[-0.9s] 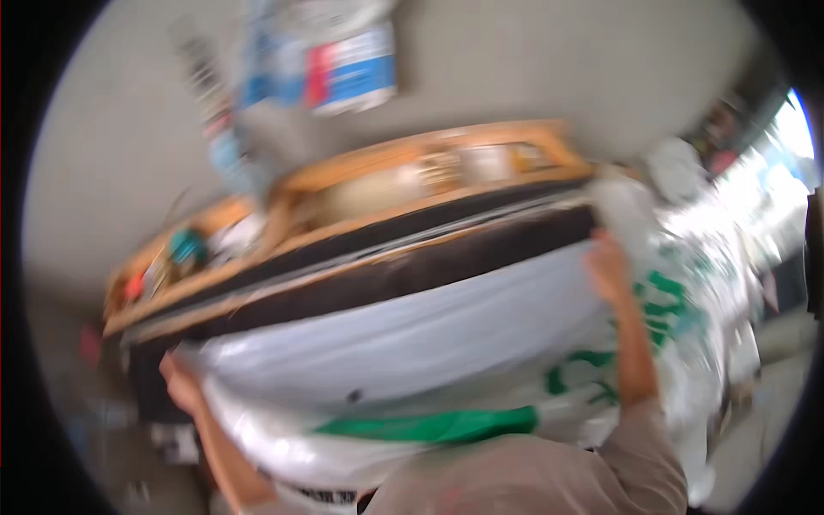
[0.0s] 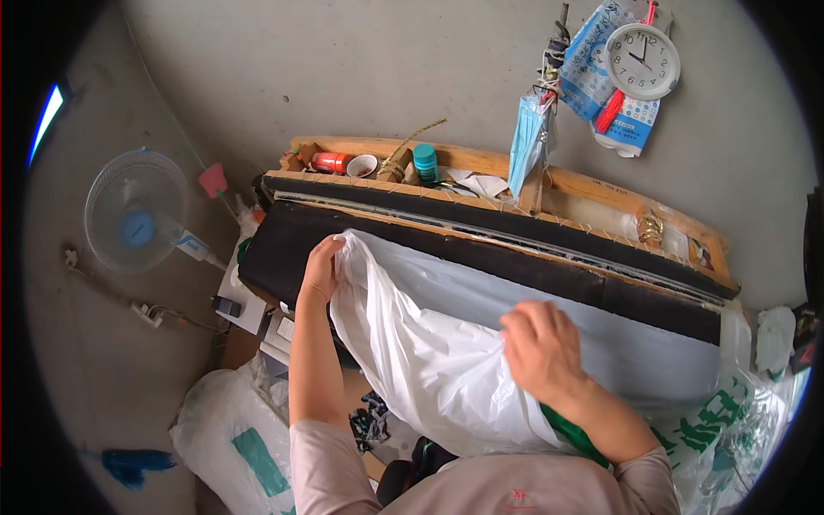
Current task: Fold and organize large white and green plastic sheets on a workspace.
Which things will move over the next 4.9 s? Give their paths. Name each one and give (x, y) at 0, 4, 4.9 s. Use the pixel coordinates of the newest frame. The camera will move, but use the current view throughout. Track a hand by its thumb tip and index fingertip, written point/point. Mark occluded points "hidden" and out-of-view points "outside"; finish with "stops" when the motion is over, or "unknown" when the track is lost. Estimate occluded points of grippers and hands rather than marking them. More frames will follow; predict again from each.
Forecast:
large white plastic sheet with green print: (476, 360) (593, 392) (538, 348)
left hand: (346, 238)/(350, 237) (271, 218)/(267, 213) (339, 220)/(334, 219)
right hand: (510, 345)/(507, 331) (667, 357)/(685, 338) (718, 317)/(720, 313)

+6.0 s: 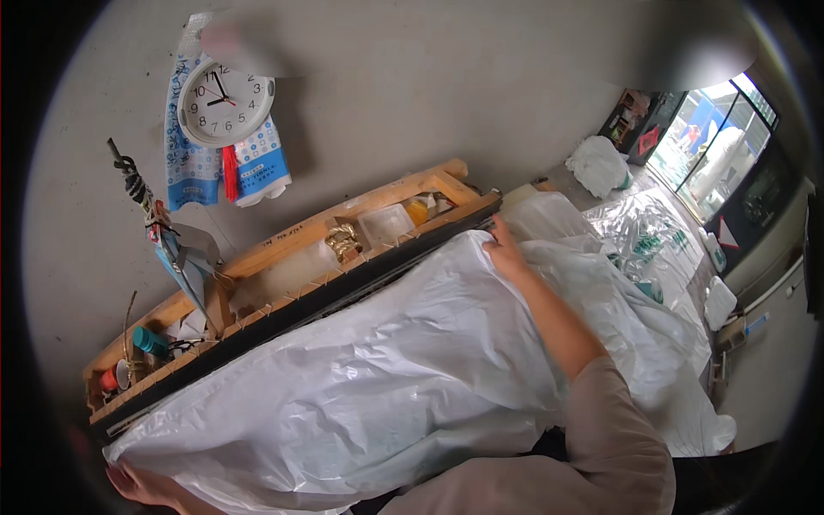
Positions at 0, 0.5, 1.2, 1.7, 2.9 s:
large white plastic sheet with green print: (380, 386) (440, 417) (377, 429) (432, 408) (496, 371)
left hand: (121, 450)/(113, 447) (202, 488)/(183, 477) (184, 443)/(182, 442) (173, 451)/(170, 448) (159, 466)/(161, 469)
right hand: (486, 240)/(494, 220) (380, 400)/(364, 377) (408, 443)/(394, 437) (478, 447)/(467, 439) (647, 212)/(648, 199)

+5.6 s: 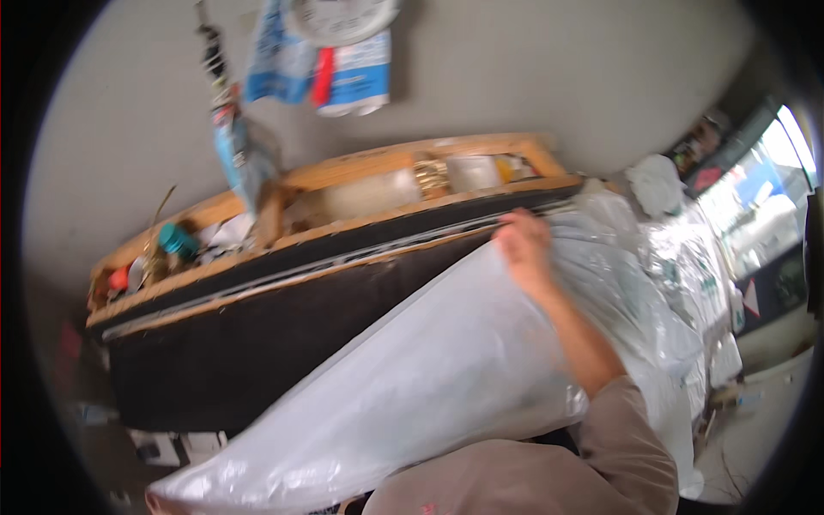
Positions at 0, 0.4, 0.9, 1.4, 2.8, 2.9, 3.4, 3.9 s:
large white plastic sheet with green print: (438, 380) (344, 364) (351, 340) (468, 346) (468, 367) (465, 367) (464, 360) (461, 353)
wooden-framed heat sealer press bar: (315, 216) (315, 216) (315, 231) (336, 203) stops
left hand: (149, 491)/(147, 485) (140, 343)/(138, 340) (146, 318)/(140, 319) (108, 366)/(92, 354) (165, 376)/(161, 371) (169, 373)/(165, 367) (168, 371)/(163, 365) (171, 375)/(168, 371)
right hand: (507, 233)/(505, 228) (575, 210)/(576, 208) (606, 189)/(601, 188) (561, 230)/(575, 208) (558, 312)/(564, 295) (546, 274)/(554, 255) (562, 243)/(578, 232) (563, 263)/(569, 259)

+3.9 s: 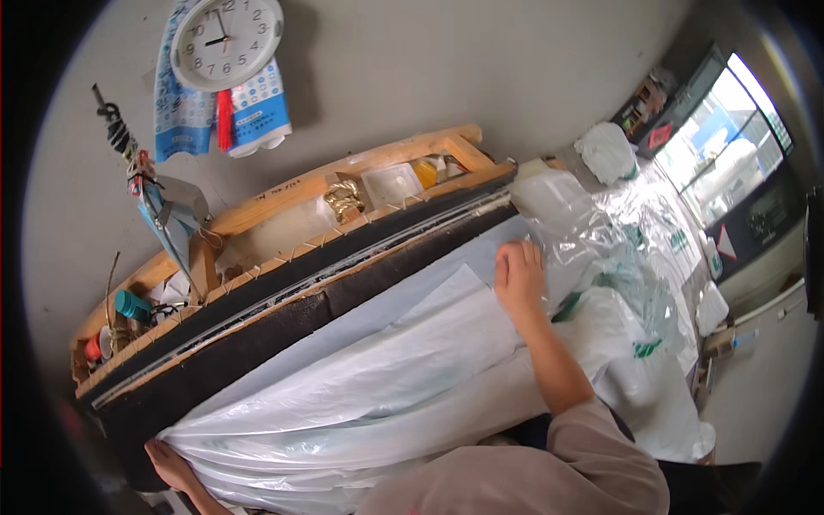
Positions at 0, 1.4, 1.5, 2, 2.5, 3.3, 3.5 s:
large white plastic sheet with green print: (406, 373) (330, 388) (335, 377) (396, 381) (437, 415) (381, 393) (338, 429)
wooden-framed heat sealer press bar: (255, 248) (249, 274) (251, 266) (243, 249) stops
left hand: (155, 443)/(152, 440) (155, 376)/(145, 380) (153, 372)/(148, 373) (145, 413)/(119, 392) (291, 471)/(288, 469) (147, 450)/(142, 443) (148, 421)/(161, 429)
right hand: (497, 258)/(503, 253) (510, 182)/(511, 189) (503, 175)/(505, 178) (480, 236)/(488, 218) (410, 416)/(406, 411) (510, 272)/(511, 254) (496, 243)/(496, 228)

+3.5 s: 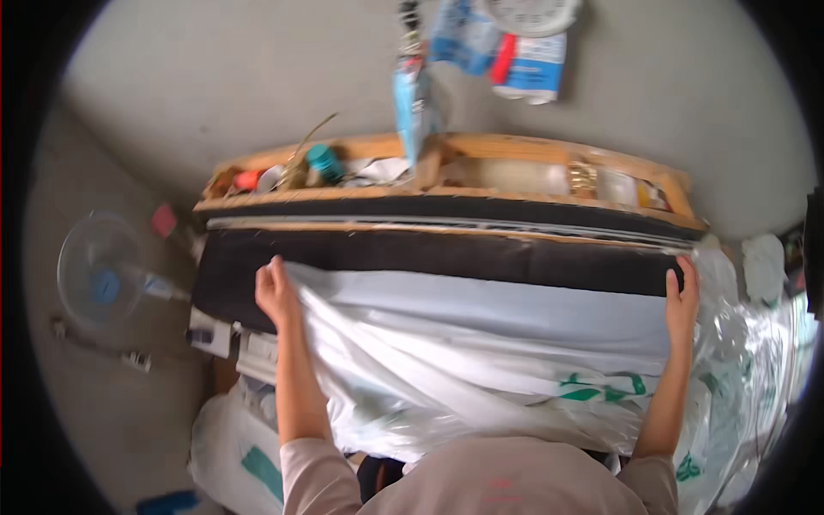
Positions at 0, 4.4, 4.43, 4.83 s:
large white plastic sheet with green print: (470, 360) (454, 316) (460, 313) (513, 309)
wooden-framed heat sealer press bar: (438, 178) (436, 197) (446, 192) (467, 176)
left hand: (271, 262)/(278, 275) (255, 230)/(246, 230) (260, 226)/(250, 226) (213, 245)/(206, 243)
right hand: (669, 282)/(673, 270) (698, 243)/(697, 245) (706, 241)/(703, 244) (678, 254)/(687, 247)

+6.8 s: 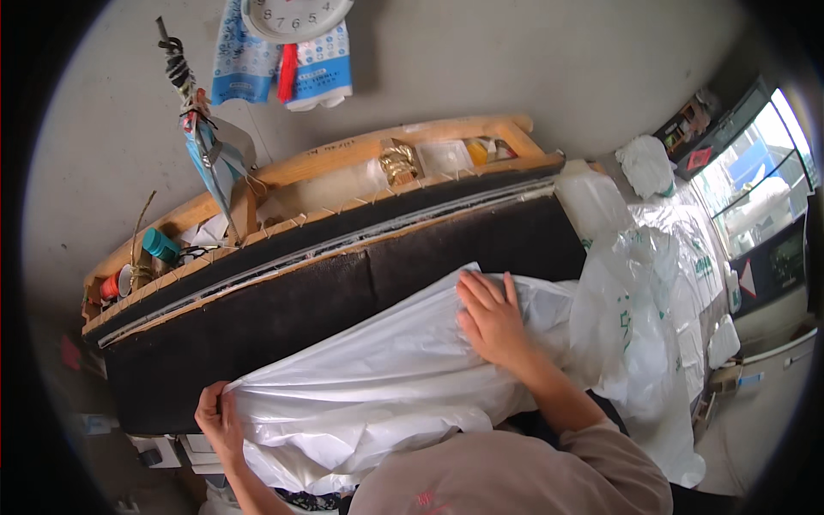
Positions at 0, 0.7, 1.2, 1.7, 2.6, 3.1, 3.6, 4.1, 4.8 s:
large white plastic sheet with green print: (399, 380) (386, 353) (390, 336) (409, 352) (530, 395) (537, 415) (439, 357) (437, 336) (330, 386)
left hand: (226, 395)/(228, 390) (242, 294)/(239, 297) (247, 286)/(238, 289) (226, 418)/(207, 400) (114, 407)/(110, 357) (167, 290)/(179, 262) (185, 380)/(188, 375) (148, 363)/(149, 360) (150, 368)/(161, 383)
right hand: (465, 309)/(462, 289) (492, 202)/(495, 201) (506, 172)/(513, 191) (485, 258)/(493, 251) (599, 331)/(594, 328) (583, 320)/(581, 312) (528, 269)/(512, 242) (562, 258)/(575, 237) (393, 317)/(393, 297)

